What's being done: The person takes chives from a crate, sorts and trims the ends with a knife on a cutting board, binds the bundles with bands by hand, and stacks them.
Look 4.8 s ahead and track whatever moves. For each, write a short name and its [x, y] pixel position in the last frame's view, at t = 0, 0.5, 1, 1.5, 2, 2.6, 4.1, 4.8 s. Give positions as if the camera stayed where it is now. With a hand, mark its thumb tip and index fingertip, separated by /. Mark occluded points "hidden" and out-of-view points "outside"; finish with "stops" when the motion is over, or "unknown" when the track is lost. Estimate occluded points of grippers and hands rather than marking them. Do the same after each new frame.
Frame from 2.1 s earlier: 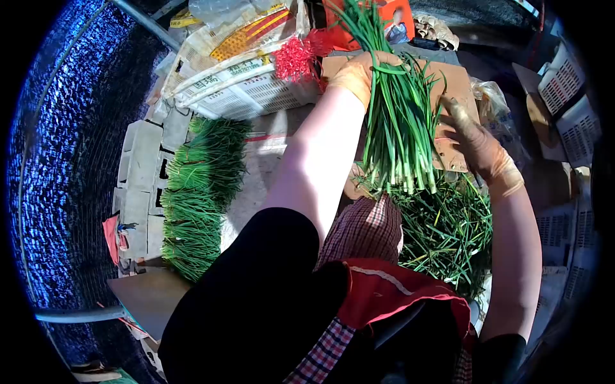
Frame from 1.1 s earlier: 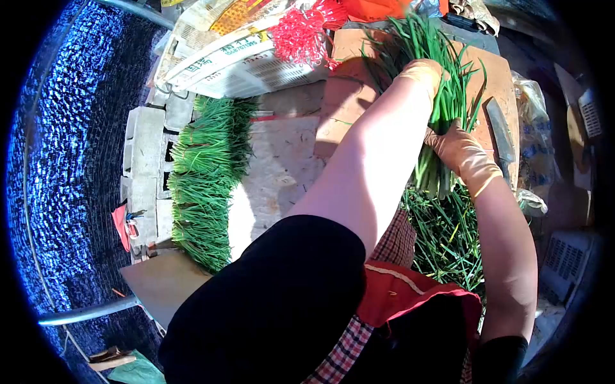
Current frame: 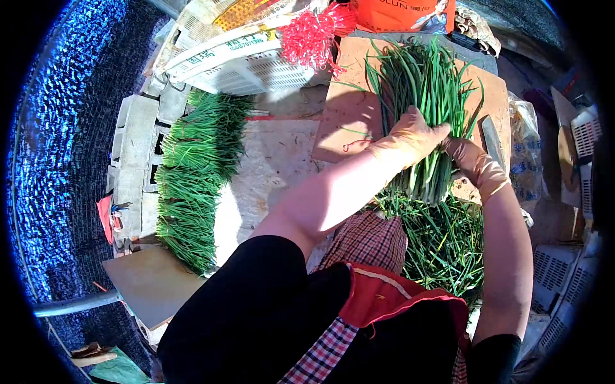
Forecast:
bundle of green chives: [423, 110] [428, 115] [426, 113] [427, 112] [424, 114] [414, 109] stops
red tie band: [357, 143] [357, 143] [357, 143] [357, 143] [357, 143] hidden [399, 124] [398, 131]
left hand: [447, 129]/[414, 117] [446, 150]/[407, 104] [449, 150]/[408, 103] [451, 164]/[416, 112] [448, 167]/[423, 116] [419, 152]/[386, 108] [391, 129]/[392, 121] [388, 138]/[386, 137]
right hand: [438, 136]/[434, 143] [448, 150]/[444, 147] [469, 159]/[473, 155] [460, 158]/[456, 154] [464, 160]/[464, 160] [410, 147]/[401, 132] [403, 135]/[397, 125] [398, 135]/[393, 117]

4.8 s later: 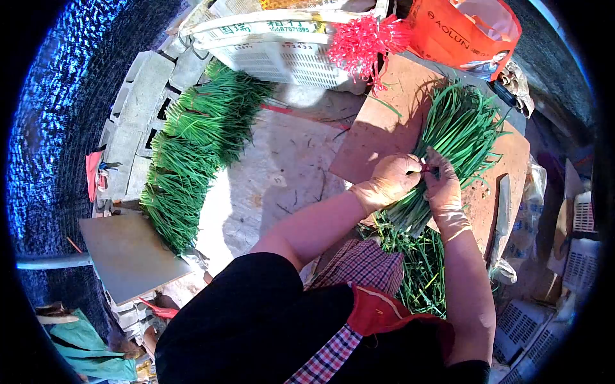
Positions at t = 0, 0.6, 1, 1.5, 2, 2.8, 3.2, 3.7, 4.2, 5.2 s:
bundle of green chives: [447, 149] [456, 143] [452, 148] [449, 150] [445, 157] [446, 152] [511, 114] [540, 168] [531, 166] [425, 169]
red tie band: [425, 168] [434, 184] [440, 193] [445, 180] [443, 188] [440, 180] hidden hidden hidden [478, 182]
left hand: [418, 175]/[415, 174] [425, 192]/[411, 142] [427, 195]/[408, 143] [444, 161]/[419, 164] [440, 173]/[438, 163] [454, 155]/[454, 166] [493, 182]/[503, 136] [513, 190]/[515, 123] [490, 196]/[499, 151] [420, 244]/[430, 232]
right hand: [425, 173]/[426, 154] [436, 166]/[436, 168] [461, 208]/[458, 213] [440, 181]/[431, 175] [434, 218]/[445, 189] [461, 174]/[455, 173] [510, 187]/[509, 171] [494, 206]/[497, 199] [486, 207]/[486, 193] [457, 205]/[457, 189]

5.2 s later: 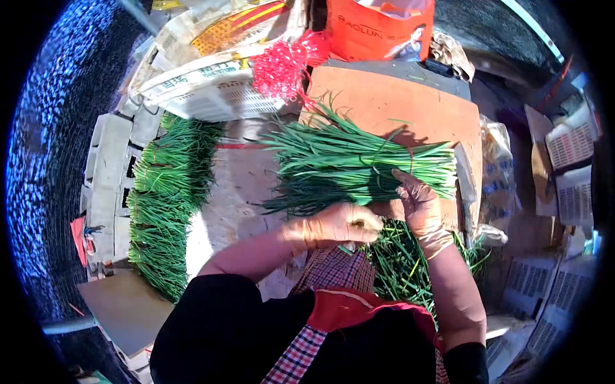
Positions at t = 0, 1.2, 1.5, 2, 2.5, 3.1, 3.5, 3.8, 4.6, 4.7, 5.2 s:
bundle of green chives: [360, 165] [367, 177] [367, 178] [369, 175] [372, 175] [364, 177] [364, 190] [354, 186] [361, 185] [359, 183] [370, 179]
red tie band: [411, 161] hidden hidden hidden hidden hidden hidden [412, 195] hidden hidden hidden
left hand: [373, 236]/[382, 222] [406, 206]/[432, 148] [412, 194]/[437, 163] [434, 203]/[432, 138] [441, 210]/[442, 151] [404, 190]/[424, 158] [412, 214]/[428, 162] [385, 215]/[392, 161] [412, 222]/[437, 173] [415, 223]/[436, 174] [427, 218]/[442, 156]
right hand: [403, 189]/[398, 174] [413, 223]/[410, 223] [432, 206]/[424, 212] [405, 229]/[402, 224] [397, 223]/[393, 219] [426, 215]/[419, 224] [454, 194]/[453, 191] [434, 194]/[442, 194] [447, 183]/[447, 181] [451, 178]/[449, 175] [510, 199]/[508, 202]

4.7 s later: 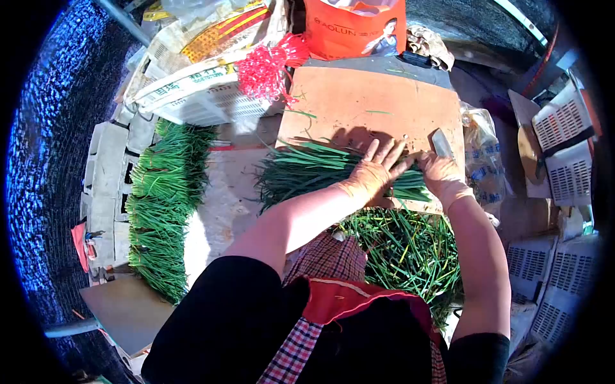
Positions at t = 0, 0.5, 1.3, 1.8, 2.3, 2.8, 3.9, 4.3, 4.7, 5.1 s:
bundle of green chives: [338, 171] [348, 166] [347, 174] [345, 175] [343, 172] [351, 171] [372, 139] [366, 186] [366, 252] [419, 270]
kitchen knife: [442, 147] [442, 147] [448, 195] [434, 177] [441, 187] [430, 180] hidden hidden hidden hidden
red tie band: hidden hidden hidden hidden hidden hidden [296, 59] [255, 99] [255, 166] [368, 167]
left hand: [395, 206]/[412, 157] [406, 200]/[417, 141] [407, 176]/[407, 156] [405, 172]/[407, 154] [406, 181]/[408, 152] [411, 190]/[412, 150] [253, 57]/[290, 37] [204, 103]/[247, 66] [184, 162]/[249, 103] [315, 151]/[321, 94]
right hand: [429, 162]/[427, 159] [494, 180]/[493, 184] [446, 227]/[450, 221] [433, 212]/[434, 210] [442, 215]/[441, 215] [422, 201]/[423, 202] [465, 237]/[466, 225] [434, 324]/[443, 318] [416, 337]/[423, 333] [460, 361]/[486, 353]

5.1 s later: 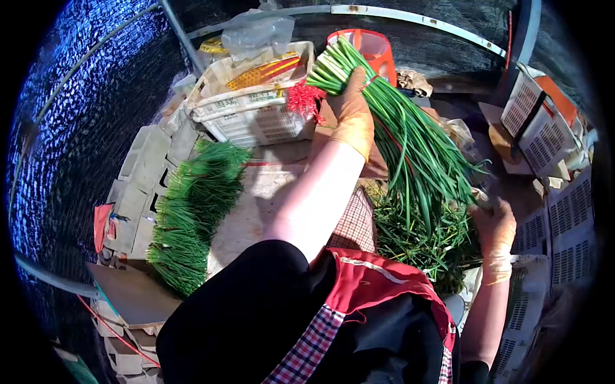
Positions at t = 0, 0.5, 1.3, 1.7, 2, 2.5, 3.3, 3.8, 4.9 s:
bundle of green chives: [404, 130] [433, 146] [399, 133] [400, 134] [409, 133] [419, 138] [385, 123] [337, 137] [321, 172]
red tie band: [370, 81] [439, 86] [374, 94] [351, 109] [364, 111] [369, 111] [284, 135] [242, 149] [217, 165]
left hand: [357, 70]/[356, 65] [443, 102]/[453, 85] [382, 98]/[397, 97] [360, 101]/[378, 103] [371, 106]/[389, 109] [376, 101]/[393, 102] [309, 109]/[335, 99] [230, 158]/[246, 150] [213, 176]/[231, 154]
right hand: [469, 205]/[483, 189] [476, 177]/[473, 140] [481, 181]/[480, 177] [468, 225]/[475, 216] [444, 183]/[455, 183] [436, 217]/[438, 212] [485, 218]/[491, 226] [439, 215]/[439, 210] [347, 170]/[346, 168]

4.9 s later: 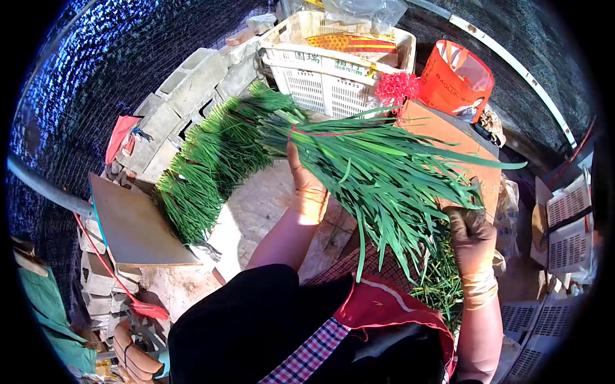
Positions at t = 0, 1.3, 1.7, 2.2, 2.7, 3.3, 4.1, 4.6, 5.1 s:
bundle of green chives: [373, 168] [385, 150] [319, 212] [205, 171] stops
red tie band: hidden hidden hidden hidden hidden [392, 119] [429, 166] [427, 176] [436, 181]
left hand: [289, 143]/[317, 124] [278, 143]/[298, 126] [271, 196]/[267, 195] [224, 175]/[211, 176] [360, 169]/[359, 166] [388, 114]/[380, 117] [398, 149]/[397, 143] [414, 165]/[417, 152] [425, 181]/[430, 172]
right hand: [453, 217]/[451, 214] [450, 202]/[454, 194] [437, 247]/[444, 250] [424, 256]/[431, 258] [441, 298]/[446, 304] [447, 290]/[450, 294] [457, 190]/[453, 184] [454, 200]/[453, 198] [454, 195]/[452, 190]

